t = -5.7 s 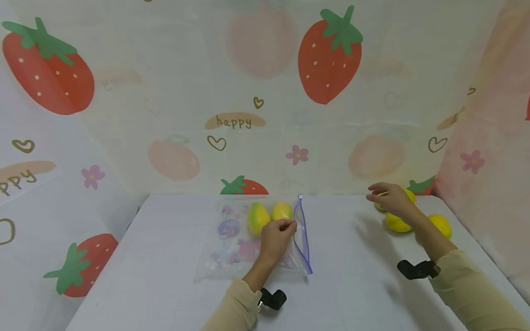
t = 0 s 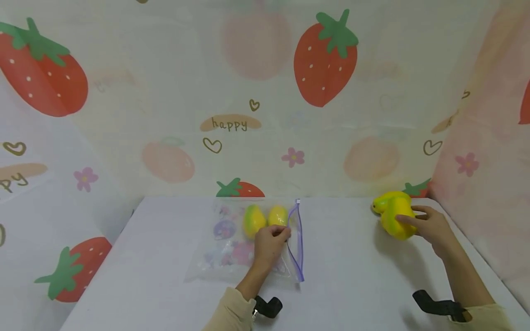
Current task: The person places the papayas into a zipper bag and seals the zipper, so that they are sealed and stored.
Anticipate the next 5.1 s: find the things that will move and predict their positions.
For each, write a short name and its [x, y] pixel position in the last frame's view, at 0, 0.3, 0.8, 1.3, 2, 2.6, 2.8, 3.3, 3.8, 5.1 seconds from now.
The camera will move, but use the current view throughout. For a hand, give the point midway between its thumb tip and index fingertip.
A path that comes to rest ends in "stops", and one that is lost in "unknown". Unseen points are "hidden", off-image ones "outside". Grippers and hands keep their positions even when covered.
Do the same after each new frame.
yellow-green papaya: [399, 217] [383, 216] [359, 217] [339, 219] [323, 220] [311, 224] [307, 228] [300, 230] [295, 227] [279, 217]
yellow-green papaya: [254, 222] [254, 222] [254, 222] [254, 222] [254, 222] [254, 222] [254, 222] [249, 224] [244, 225] [231, 226]
yellow-green papaya: [278, 218] [278, 218] [278, 218] [278, 218] [278, 218] [278, 218] [278, 218] [273, 218] [268, 218] [256, 220]
right hand: [392, 209] [376, 207] [353, 207] [333, 209] [318, 210] [307, 214] [303, 218] [294, 219] [292, 219] [286, 217]

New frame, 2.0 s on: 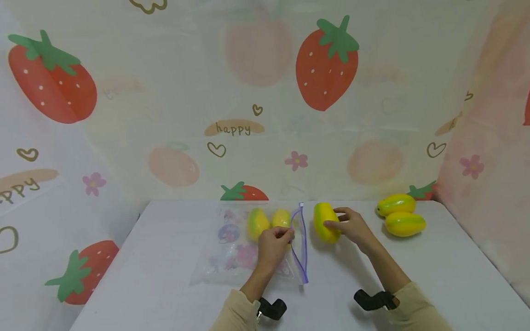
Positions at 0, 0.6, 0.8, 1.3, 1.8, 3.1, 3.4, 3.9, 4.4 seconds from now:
yellow-green papaya: [326, 222] [314, 227] [310, 231] [304, 233] [299, 230] [283, 220] stops
yellow-green papaya: [258, 224] [258, 224] [258, 224] [252, 227] [248, 228] [235, 229] stops
yellow-green papaya: [282, 221] [282, 221] [282, 221] [276, 221] [272, 221] [260, 223] stops
right hand: [322, 213] [310, 217] [306, 221] [297, 222] [295, 222] [289, 220] [290, 220] [294, 219] [303, 214]

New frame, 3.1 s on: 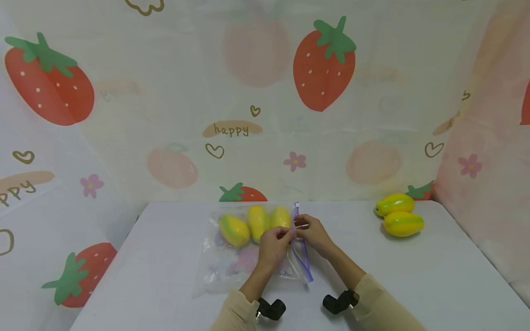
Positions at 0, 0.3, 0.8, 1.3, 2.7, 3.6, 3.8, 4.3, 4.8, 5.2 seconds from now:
right hand: [288, 221] [288, 221] [292, 220] [302, 215] [347, 203] [378, 207] [382, 211] [388, 218] stops

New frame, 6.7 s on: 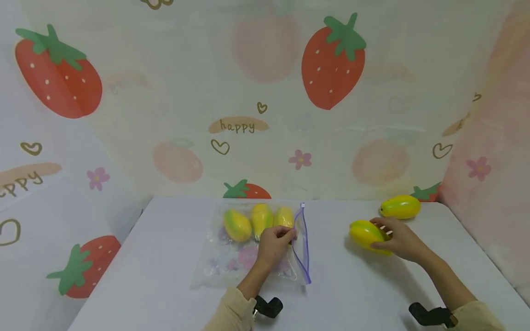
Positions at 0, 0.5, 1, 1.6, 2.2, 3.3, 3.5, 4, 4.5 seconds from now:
yellow-green papaya: [369, 236] [349, 241] [330, 246] [312, 253] [304, 255] [284, 260] stops
right hand: [359, 230] [340, 233] [321, 238] [301, 244] [298, 246] [297, 240] [304, 234] [323, 216] [332, 205]

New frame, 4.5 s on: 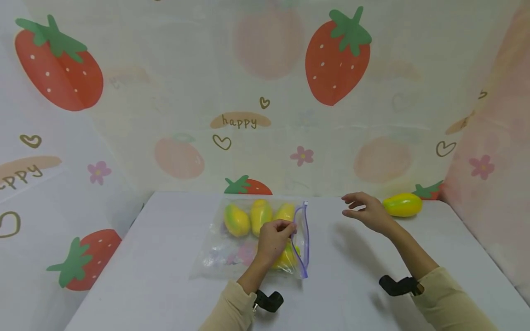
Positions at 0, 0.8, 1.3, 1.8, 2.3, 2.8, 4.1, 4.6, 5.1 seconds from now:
yellow-green papaya: [402, 205] [402, 205] [402, 205] [402, 205] [402, 205] [402, 205] [393, 206] stops
right hand: [334, 203] [352, 196] [363, 193] [367, 193] [371, 194] [372, 194] [386, 201] stops

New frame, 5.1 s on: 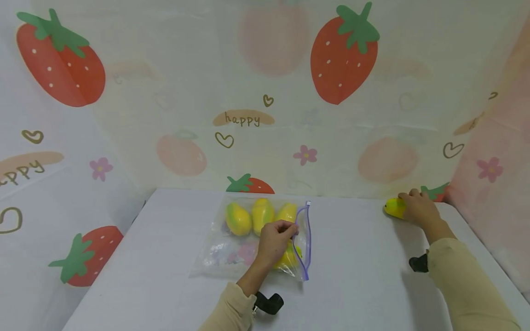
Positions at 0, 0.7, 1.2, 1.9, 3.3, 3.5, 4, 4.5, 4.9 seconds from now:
yellow-green papaya: [287, 257] [287, 257] [287, 257] [287, 257] [287, 257] [287, 257] [268, 253] [253, 252] [249, 252]
yellow-green papaya: [400, 208] [401, 208] [398, 208] [383, 218] [335, 246] [329, 251] [313, 254] [303, 254] [299, 254]
right hand: [390, 202] [389, 203] [387, 204] [372, 215] [328, 240] [321, 245] [303, 247] [302, 244] [306, 243]

